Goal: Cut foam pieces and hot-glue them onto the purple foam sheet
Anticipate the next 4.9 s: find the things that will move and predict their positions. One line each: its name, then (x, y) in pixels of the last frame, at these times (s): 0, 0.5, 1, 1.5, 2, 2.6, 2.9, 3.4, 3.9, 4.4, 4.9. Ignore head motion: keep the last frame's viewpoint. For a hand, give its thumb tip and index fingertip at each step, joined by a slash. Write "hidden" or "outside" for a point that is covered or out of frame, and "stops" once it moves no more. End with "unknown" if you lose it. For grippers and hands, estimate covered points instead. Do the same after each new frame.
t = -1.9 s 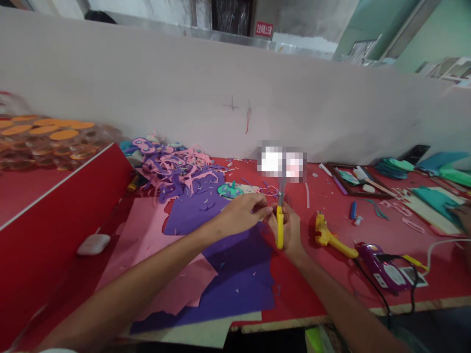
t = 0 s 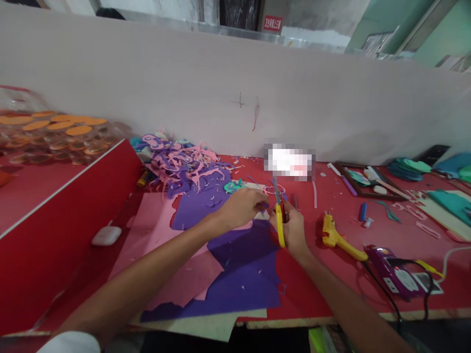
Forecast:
scissors with yellow and red handles: (278, 206) (274, 205) (263, 206) (265, 200) (267, 208) stops
small purple foam piece: (268, 207) (214, 194) (210, 202) (223, 196) (228, 202) (236, 212) (239, 213) stops
left hand: (261, 204)/(268, 208) (215, 199)/(216, 191) (208, 206)/(209, 203) (223, 197)/(221, 196) (230, 203)/(225, 200) (233, 213)/(232, 212) (230, 216)/(238, 214) (233, 213)/(233, 214) (232, 213)/(237, 216) (223, 201)/(224, 206) (221, 205)/(228, 206)
right hand: (268, 211)/(272, 212) (264, 208)/(273, 213) (262, 213)/(269, 211) (268, 211)/(274, 206) (281, 200)/(280, 204) (238, 214)/(239, 215) (241, 217)/(238, 216) (244, 215)/(241, 217) (243, 217)/(239, 218) (244, 213)/(243, 215) (242, 213)/(242, 215)

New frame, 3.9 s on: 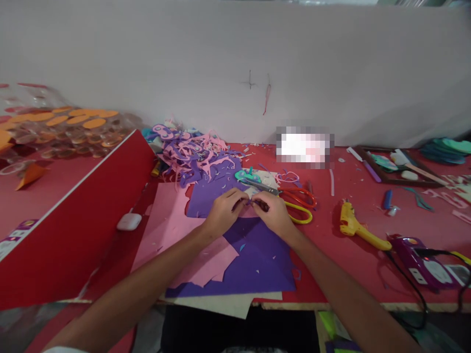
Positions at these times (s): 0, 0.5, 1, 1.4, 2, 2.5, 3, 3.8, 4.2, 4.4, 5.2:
left hand: (244, 200)/(249, 204) (234, 189)/(235, 194) (233, 193)/(239, 194) (239, 195)/(238, 193) (248, 207)/(248, 203) (248, 201)/(243, 203) (249, 202)/(248, 204) (213, 194)/(215, 189) (212, 183)/(215, 184) (222, 187)/(220, 184) (223, 183)/(223, 185)
right hand: (255, 204)/(251, 206) (255, 200)/(255, 203) (254, 200)/(253, 203) (249, 206)/(248, 205) (252, 209)/(252, 208) (248, 207)/(250, 207) (251, 206)/(250, 210) (249, 205)/(249, 211) (265, 195)/(263, 196) (280, 196)/(282, 193) (286, 199)/(290, 182)

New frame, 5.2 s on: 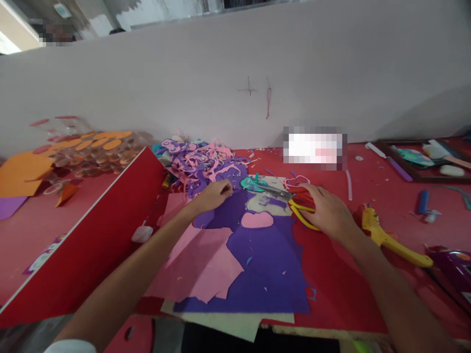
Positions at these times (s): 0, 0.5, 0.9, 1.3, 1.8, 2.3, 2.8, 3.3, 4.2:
scissors with yellow and red handles: (292, 200) (288, 195) (288, 196) (287, 196) (288, 197) (296, 184) (296, 185) (304, 185) (308, 183)
teal foam scrap: (252, 183) (252, 183) (252, 183) (252, 183) (252, 183) (258, 183) (219, 159) stops
left hand: (229, 191)/(229, 193) (224, 184)/(222, 186) (222, 171)/(224, 169) (223, 188)/(219, 182) (215, 172)/(219, 174) (252, 191)/(249, 181) (217, 159)/(222, 153) (269, 204)/(277, 198) (237, 171)/(242, 165)
right hand: (297, 205)/(300, 186) (292, 203)/(299, 188) (293, 202)/(299, 188) (292, 202)/(299, 188) (292, 202)/(299, 187) (299, 195)/(309, 181) (297, 194)/(308, 184) (300, 193)/(313, 186) (302, 192)/(316, 194)

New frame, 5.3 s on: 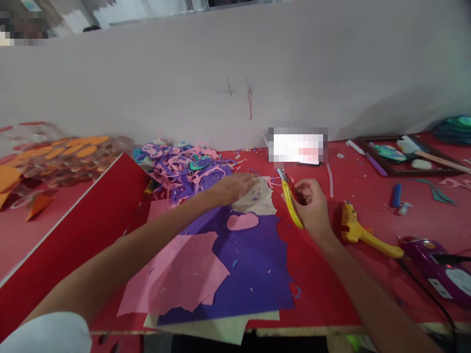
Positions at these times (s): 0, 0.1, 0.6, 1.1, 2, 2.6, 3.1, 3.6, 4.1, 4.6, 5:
scissors with yellow and red handles: (286, 185) (286, 185) (286, 185) (290, 185) (285, 189) (302, 186) (313, 198) (318, 194) (323, 191) (307, 183) (297, 184)
left hand: (249, 190)/(259, 184) (255, 207)/(268, 203) (255, 202)/(262, 204) (253, 178)/(254, 173) (256, 187)/(262, 176) (258, 175)/(260, 175) (258, 174)/(258, 177) (257, 173)/(260, 175) (266, 177)/(268, 178) (260, 172)/(262, 177) (260, 172)/(263, 176)
right hand: (284, 192)/(297, 189) (284, 192)/(296, 188) (283, 193)/(294, 187) (282, 195)/(297, 191) (292, 195)/(281, 208) (299, 193)/(292, 202) (312, 209)/(327, 204) unknown

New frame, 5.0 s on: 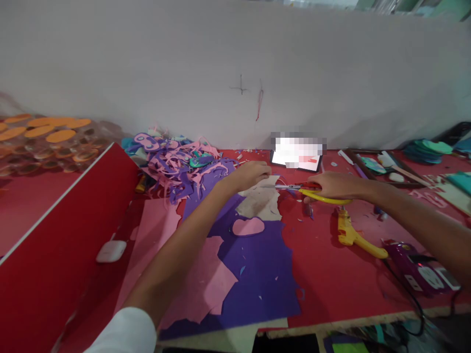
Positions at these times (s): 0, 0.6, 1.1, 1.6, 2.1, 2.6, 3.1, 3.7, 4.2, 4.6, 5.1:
scissors with yellow and red handles: (302, 189) (298, 190) (292, 193) (285, 196) (276, 196) (275, 196) (272, 193) (280, 183) (277, 196) (275, 203) (274, 203)
small beige foam piece: (270, 180) (269, 181) (267, 181) (260, 173) (260, 170) (261, 169) (259, 158) (249, 137) (227, 164) (238, 177) (246, 182)
left hand: (267, 175)/(268, 180) (267, 175)/(269, 180) (265, 175)/(266, 179) (257, 167)/(259, 171) (256, 165)/(260, 168) (256, 165)/(260, 168) (256, 157)/(254, 160) (243, 138)/(240, 138) (224, 165)/(220, 167) (232, 177)/(229, 180) (241, 182)/(236, 185)
right hand: (301, 199)/(316, 195) (299, 200)/(307, 194) (293, 201)/(305, 198) (284, 205)/(297, 200) (274, 203)/(286, 198) (270, 204)/(286, 200) (266, 202)/(283, 197) (272, 186)/(280, 196) (275, 206)/(278, 202) (276, 211)/(282, 206) (275, 211)/(281, 204)

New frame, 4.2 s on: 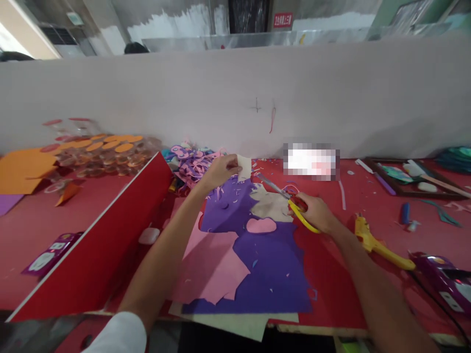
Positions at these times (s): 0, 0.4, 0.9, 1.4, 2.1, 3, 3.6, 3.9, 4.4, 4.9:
small beige foam piece: (244, 168) (252, 180) (259, 184) (260, 183) (250, 173) (258, 179) (259, 179) (257, 178) (256, 176) (259, 181)
left hand: (240, 169)/(237, 170) (248, 179)/(245, 182) (255, 184)/(251, 187) (255, 184)/(251, 187) (246, 175)/(244, 177) (254, 176)/(253, 181) (254, 177)/(254, 181) (252, 176)/(252, 180) (251, 175)/(249, 180) (254, 178)/(254, 183)

